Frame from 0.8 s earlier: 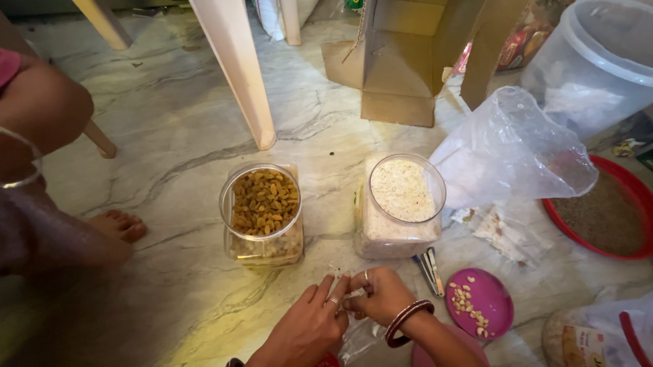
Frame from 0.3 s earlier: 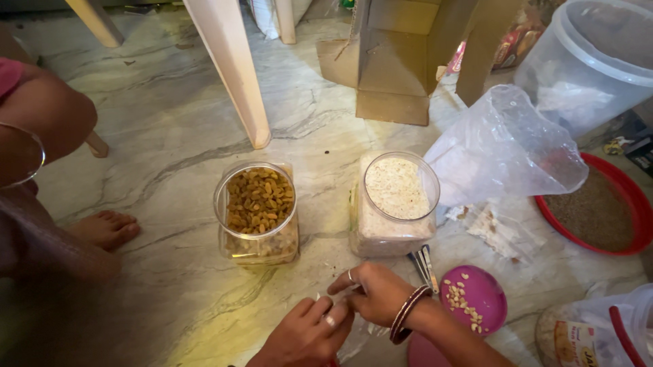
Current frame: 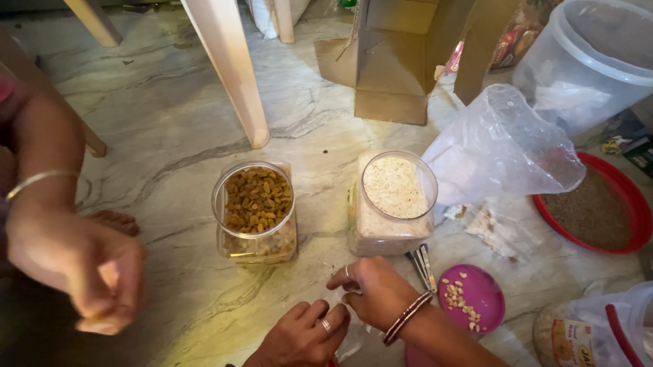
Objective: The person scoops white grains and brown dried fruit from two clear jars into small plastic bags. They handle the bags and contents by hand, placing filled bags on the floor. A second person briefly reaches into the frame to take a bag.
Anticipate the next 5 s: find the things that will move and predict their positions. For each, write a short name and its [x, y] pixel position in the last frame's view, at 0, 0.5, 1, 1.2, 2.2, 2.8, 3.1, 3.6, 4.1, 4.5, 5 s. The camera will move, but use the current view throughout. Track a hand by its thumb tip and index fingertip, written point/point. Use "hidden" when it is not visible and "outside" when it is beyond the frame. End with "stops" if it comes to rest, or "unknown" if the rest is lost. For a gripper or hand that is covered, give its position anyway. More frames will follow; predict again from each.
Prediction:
small clear plastic bag: [344, 305] [350, 302] [350, 305] [351, 300] [353, 303] [356, 306] [355, 297] [346, 300] [339, 297] [332, 305] [331, 312]
left hand: [329, 346]/[339, 321] [328, 335]/[339, 311] [332, 320]/[335, 299] [332, 297]/[338, 281] [338, 296]/[359, 288] [336, 300]/[354, 292] [326, 302]/[336, 302] [315, 328]/[313, 320] [310, 320]/[305, 309] stops
right hand: [348, 296]/[333, 285] [367, 293]/[362, 269] [367, 329]/[350, 288] [360, 326]/[349, 306] [359, 331]/[344, 291] [368, 326]/[356, 307] [372, 328]/[364, 320] [397, 208]/[389, 189] [403, 196]/[400, 184] [325, 288]/[321, 282] [327, 294]/[325, 284]

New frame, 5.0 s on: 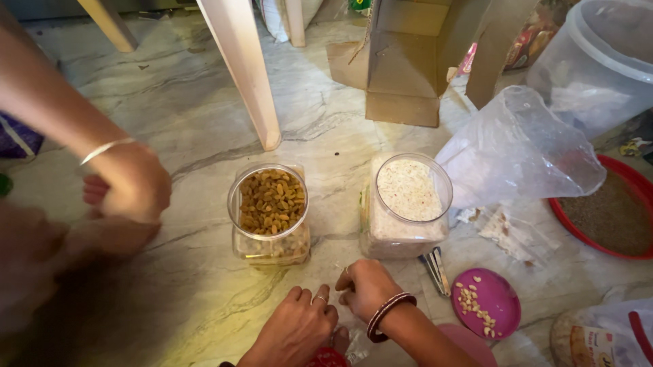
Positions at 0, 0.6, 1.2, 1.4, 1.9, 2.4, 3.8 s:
small clear plastic bag: [346, 314] [351, 317] [360, 307] [360, 307] [388, 337] [438, 359] [379, 320]
left hand: [325, 325]/[319, 312] [326, 327]/[323, 310] [331, 331]/[327, 317] [335, 340]/[326, 322] [366, 360]/[388, 345] [432, 364]/[432, 343] [360, 302]/[358, 298]
right hand: [342, 296]/[339, 287] [345, 297]/[342, 290] [423, 203]/[420, 191] [412, 205]/[408, 190] [381, 360]/[373, 315] outside/[419, 336] [382, 347]/[380, 323]

